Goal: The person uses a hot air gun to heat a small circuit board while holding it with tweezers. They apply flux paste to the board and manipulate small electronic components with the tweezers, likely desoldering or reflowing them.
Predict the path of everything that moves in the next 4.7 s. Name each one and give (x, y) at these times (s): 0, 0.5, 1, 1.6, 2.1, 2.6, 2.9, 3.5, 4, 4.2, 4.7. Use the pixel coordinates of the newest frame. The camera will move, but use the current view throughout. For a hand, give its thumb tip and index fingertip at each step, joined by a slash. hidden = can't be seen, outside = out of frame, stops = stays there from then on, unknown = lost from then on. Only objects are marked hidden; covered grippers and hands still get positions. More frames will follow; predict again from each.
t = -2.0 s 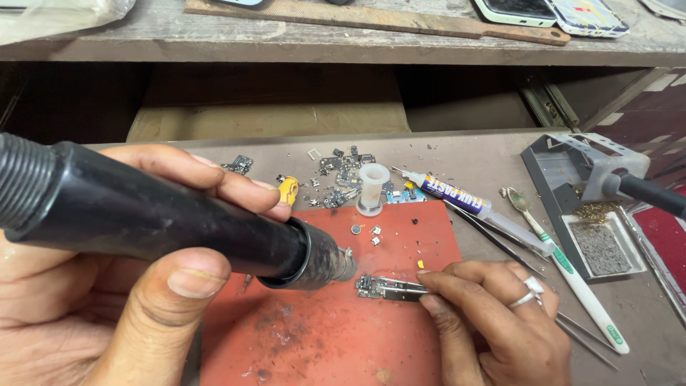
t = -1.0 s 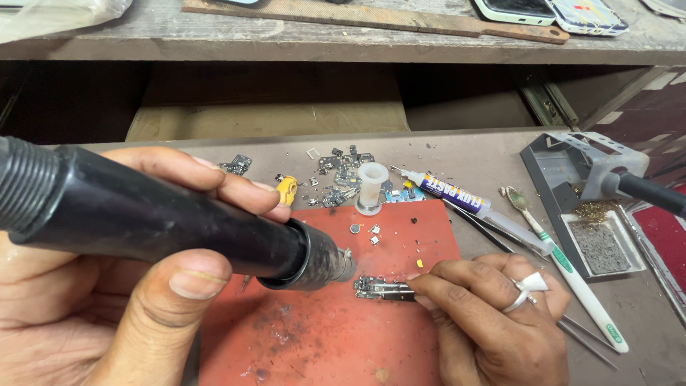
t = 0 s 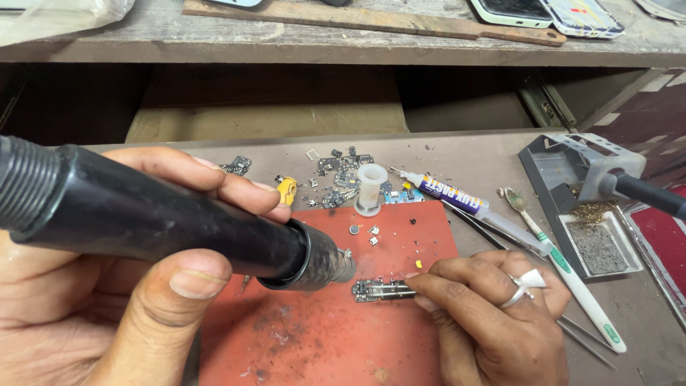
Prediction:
black hot air gun: (177, 224) (176, 223) (177, 226) (175, 228) (176, 231) (180, 230) (184, 233) (187, 235) (188, 236) (187, 236) (197, 240)
left hand: (219, 230)/(190, 176) (222, 222)/(190, 173) (226, 219)/(191, 174) (223, 223)/(187, 177) (216, 235)/(191, 177) (219, 244)/(191, 182) (221, 249)/(198, 188) (227, 249)/(201, 187) (228, 243)/(199, 188) (225, 248)/(200, 185) (232, 261)/(215, 191)
right hand: (419, 299)/(418, 280) (423, 300)/(420, 279) (423, 302)/(420, 280) (418, 301)/(418, 283) (421, 299)/(419, 281) (422, 300)/(421, 284) (427, 300)/(424, 284) (422, 300)/(421, 284) (420, 301)/(418, 285) (421, 301)/(418, 285) (442, 313)/(420, 284)

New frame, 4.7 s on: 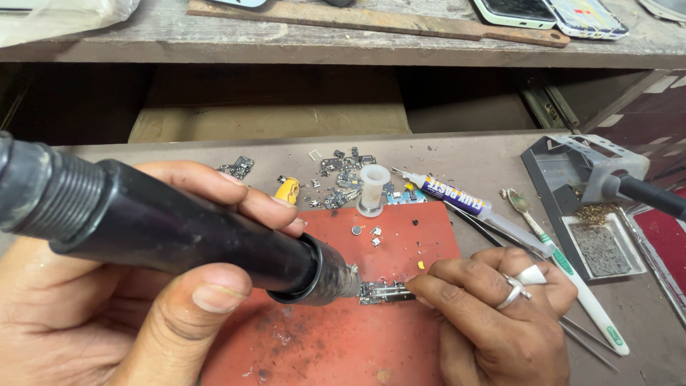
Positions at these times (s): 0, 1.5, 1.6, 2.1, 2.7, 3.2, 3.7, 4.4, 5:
black hot air gun: (202, 237) (223, 245) (220, 243) (210, 233) (206, 234) (209, 229) (210, 225) (217, 232) (210, 229)
left hand: (235, 257)/(219, 189) (255, 268)/(235, 198) (252, 266)/(232, 195) (240, 259)/(222, 189) (238, 260)/(220, 191) (241, 255)/(220, 187) stops

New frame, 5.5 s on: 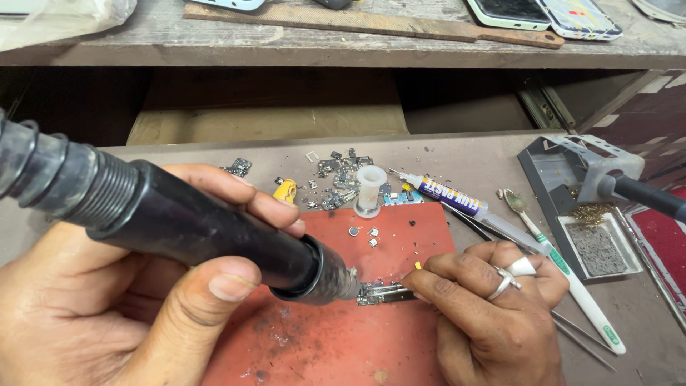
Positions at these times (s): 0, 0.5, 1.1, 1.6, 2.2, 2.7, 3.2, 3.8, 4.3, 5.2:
black hot air gun: (215, 231) (215, 227) (216, 228) (220, 231) (216, 230) (217, 231) (222, 235) (221, 239) stops
left hand: (245, 248)/(225, 183) (243, 247)/(223, 184) (244, 246)/(226, 183) (248, 249)/(227, 184) (245, 249)/(225, 184) (246, 250)/(225, 185) (250, 252)/(229, 188) (246, 259)/(231, 195) stops

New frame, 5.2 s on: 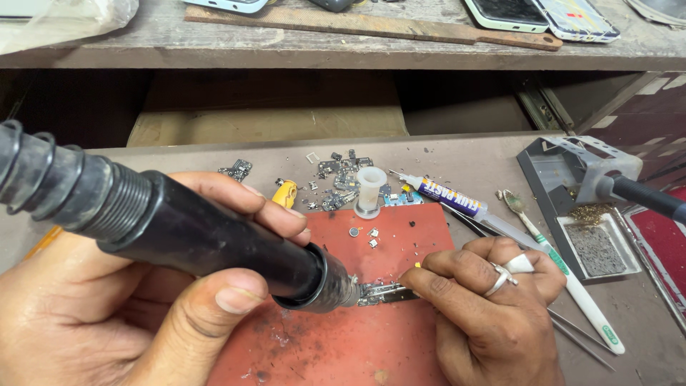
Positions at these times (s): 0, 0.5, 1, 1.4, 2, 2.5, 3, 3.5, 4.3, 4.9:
black hot air gun: (223, 240) (217, 234) (211, 235) (205, 231) (202, 227) (198, 226) (205, 227) (211, 230) (210, 241) (235, 237)
left hand: (248, 261)/(233, 197) (246, 256)/(231, 193) (239, 255)/(224, 192) (235, 255)/(218, 190) (233, 249)/(214, 183) (241, 241)/(215, 186) (240, 243)/(217, 187) (258, 244)/(227, 190) (260, 246)/(224, 199) (275, 257)/(252, 191)
right hand: (444, 302)/(414, 278) (444, 301)/(413, 278) (447, 304)/(415, 277) (446, 304)/(413, 276) (442, 295)/(413, 274) (442, 291)/(412, 272) (444, 287)/(414, 272) (443, 285)/(411, 272) (445, 286)/(412, 272) (450, 294)/(423, 278)

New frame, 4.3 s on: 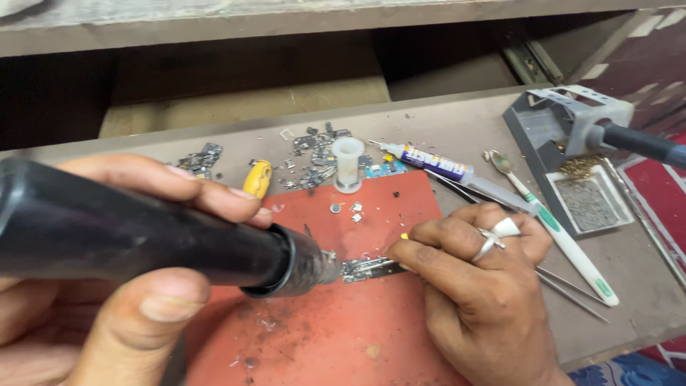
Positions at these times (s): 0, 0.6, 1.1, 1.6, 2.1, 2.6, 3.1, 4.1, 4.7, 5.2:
black hot air gun: (150, 237) (180, 230) (175, 225) (178, 225) (170, 222) (167, 215) (169, 223) (165, 223) (164, 221) (163, 215)
left hand: (207, 238)/(170, 187) (230, 250)/(199, 175) (225, 240)/(198, 179) (223, 243)/(197, 177) (218, 235)/(193, 172) (215, 228)/(187, 166) (212, 238)/(186, 169) (215, 238)/(188, 171) (213, 236)/(188, 165) (213, 234)/(184, 166)

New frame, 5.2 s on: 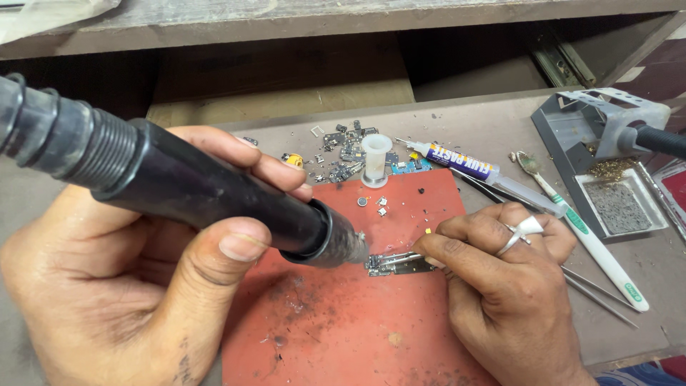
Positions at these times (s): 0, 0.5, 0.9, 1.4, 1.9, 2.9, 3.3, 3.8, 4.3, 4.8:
black hot air gun: (221, 191) (218, 192) (214, 196) (205, 191) (207, 189) (198, 186) (178, 181) stops
left hand: (263, 209)/(237, 150) (257, 209)/(230, 149) (254, 214)/(228, 148) (244, 210)/(219, 149) (251, 205)/(220, 143) (233, 205)/(213, 154) (225, 198)/(197, 138) stops

